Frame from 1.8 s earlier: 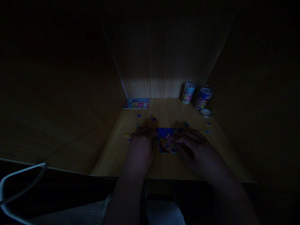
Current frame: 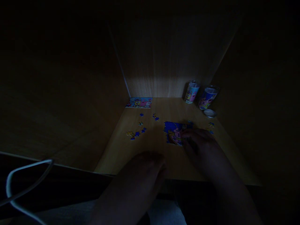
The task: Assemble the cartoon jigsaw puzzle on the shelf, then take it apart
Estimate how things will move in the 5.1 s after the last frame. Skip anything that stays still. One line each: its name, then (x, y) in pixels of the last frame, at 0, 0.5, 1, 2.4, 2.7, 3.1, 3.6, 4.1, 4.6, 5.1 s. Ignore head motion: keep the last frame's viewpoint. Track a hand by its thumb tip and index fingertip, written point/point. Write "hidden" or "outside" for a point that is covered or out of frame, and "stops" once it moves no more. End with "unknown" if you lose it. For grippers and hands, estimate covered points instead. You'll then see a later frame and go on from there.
blue and yellow puzzle piece: (144, 130) (144, 130) (144, 130) (155, 136) (157, 136) (160, 138) (161, 138) (159, 135) (155, 133) (151, 130)
left hand: (162, 169)/(166, 176) (133, 141)/(135, 138) unknown
right hand: (186, 141)/(181, 138) (201, 137)/(199, 128) (210, 138)/(208, 126) (194, 138)/(188, 135) (193, 139)/(187, 135) (192, 139)/(186, 137) (188, 142)/(180, 140) (187, 142)/(179, 141) (188, 148)/(181, 152) (203, 136)/(200, 136)

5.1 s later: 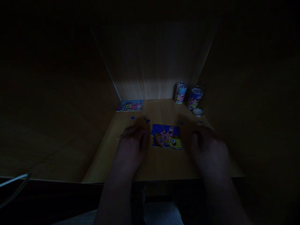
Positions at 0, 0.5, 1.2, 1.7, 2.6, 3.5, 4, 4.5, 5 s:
yellow puzzle piece: hidden hidden hidden (171, 143) (183, 133) hidden hidden hidden hidden
dark blue and yellow puzzle piece: (145, 117) (145, 117) (145, 117) (145, 117) (145, 117) hidden hidden (147, 140) (152, 142)
left hand: (146, 135)/(149, 136) (163, 149)/(164, 153) (157, 143)/(157, 149) (163, 149)/(165, 140) (153, 139)/(154, 136) (153, 129)/(150, 116) (150, 130)/(150, 116) (143, 139)/(149, 139) (148, 143)/(146, 143)
right hand: (192, 135)/(189, 135) (194, 136)/(194, 136) (191, 135)/(190, 132) (176, 145)/(176, 143) (187, 136)/(187, 135) (175, 144)/(167, 143) stops

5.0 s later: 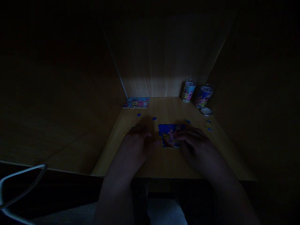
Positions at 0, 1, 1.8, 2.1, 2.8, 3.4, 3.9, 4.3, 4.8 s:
blue edge puzzle piece: hidden hidden hidden hidden hidden (135, 135) (144, 137) (153, 143) (155, 144)
left hand: (155, 141)/(152, 140) (153, 142)/(157, 140) (157, 136)/(162, 136) (151, 139)/(163, 141) (134, 136)/(138, 134) (128, 140)/(130, 139) (139, 139)/(142, 138) (147, 141)/(153, 144) (153, 146)/(157, 147)
right hand: (183, 142)/(174, 141) (182, 142)/(175, 141) (183, 143)/(175, 142) (183, 143)/(175, 142) (184, 142)/(174, 141) (184, 142)/(174, 141) (187, 139)/(178, 133) (194, 135)/(189, 129) (205, 136)/(202, 128)

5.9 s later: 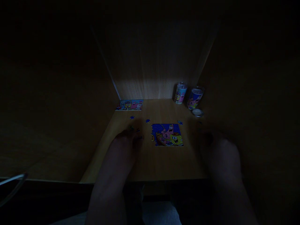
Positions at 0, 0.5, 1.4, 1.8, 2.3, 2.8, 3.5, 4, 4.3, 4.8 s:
left hand: (139, 139)/(139, 140) (170, 161)/(173, 166) (207, 204)/(196, 207) (165, 175)/(167, 179) (134, 154)/(140, 153) (139, 142)/(142, 136) unknown
right hand: (206, 136)/(203, 135) (208, 134)/(206, 132) (197, 135)/(197, 129) (196, 135)/(197, 131) (196, 136)/(196, 130) (196, 136)/(196, 130) (196, 136)/(196, 130) (197, 137)/(195, 130) (195, 136)/(195, 130) (194, 136)/(195, 129)

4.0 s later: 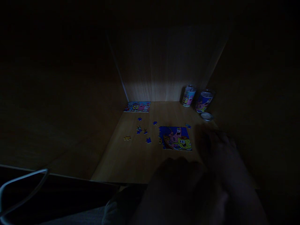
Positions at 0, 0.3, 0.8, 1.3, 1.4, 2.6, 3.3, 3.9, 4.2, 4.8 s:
small blue puzzle piece: (155, 123) (155, 123) (155, 123) (155, 123) (155, 123) hidden (151, 141) (154, 142) (154, 141) (158, 142)
left hand: (211, 201)/(215, 196) (148, 151)/(155, 142) (158, 141)/(159, 130) (155, 139)/(158, 126) (154, 139)/(158, 125) (154, 136)/(155, 128) (148, 140)/(146, 141) (145, 143)/(155, 140) (152, 144)/(152, 144) (155, 145)/(158, 144)
right hand: (206, 142)/(204, 134) (204, 140)/(204, 134) (203, 140)/(204, 133) (203, 140)/(204, 133) (203, 140)/(203, 133) (203, 140)/(203, 132) (193, 145)/(186, 141) (185, 145)/(181, 138) (183, 145)/(180, 137) (181, 146)/(179, 137)

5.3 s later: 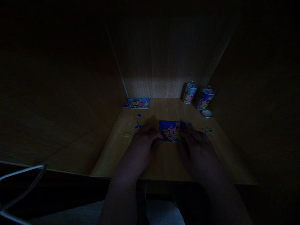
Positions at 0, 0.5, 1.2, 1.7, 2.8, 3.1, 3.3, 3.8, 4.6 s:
blue and yellow puzzle piece: hidden (142, 128) (142, 128) hidden (154, 136) (154, 137) (155, 137) stops
left hand: (159, 141)/(165, 142) (129, 128)/(133, 123) (123, 136)/(130, 132) (144, 135)/(149, 133) (153, 139)/(154, 136) (153, 139)/(151, 139) (152, 139)/(156, 138) (152, 139)/(154, 138) (154, 140)/(156, 139)

